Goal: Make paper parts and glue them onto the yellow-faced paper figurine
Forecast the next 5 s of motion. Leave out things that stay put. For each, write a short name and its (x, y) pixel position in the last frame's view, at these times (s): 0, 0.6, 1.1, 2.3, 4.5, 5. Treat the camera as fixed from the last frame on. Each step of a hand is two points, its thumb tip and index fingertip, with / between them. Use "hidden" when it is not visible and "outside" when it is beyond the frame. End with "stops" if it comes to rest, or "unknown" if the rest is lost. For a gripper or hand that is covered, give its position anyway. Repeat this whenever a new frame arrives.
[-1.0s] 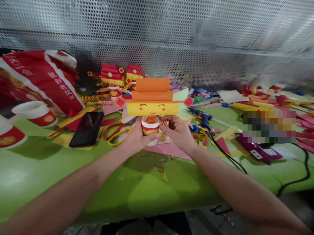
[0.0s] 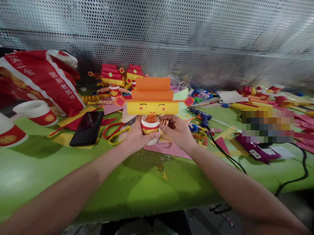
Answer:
yellow-faced paper cup figurine with orange hat: (152, 108) (149, 106) (147, 104) (109, 93) (92, 82) (101, 85)
left hand: (159, 133)/(149, 119) (159, 130)/(146, 116) (156, 128)/(144, 114) (121, 108)/(113, 101) (103, 97)/(90, 94) (111, 99)/(100, 96)
right hand: (159, 126)/(160, 120) (159, 125)/(162, 117) (161, 123)/(164, 114) (174, 127)/(172, 129) (151, 143)/(149, 142) (150, 145)/(150, 146)

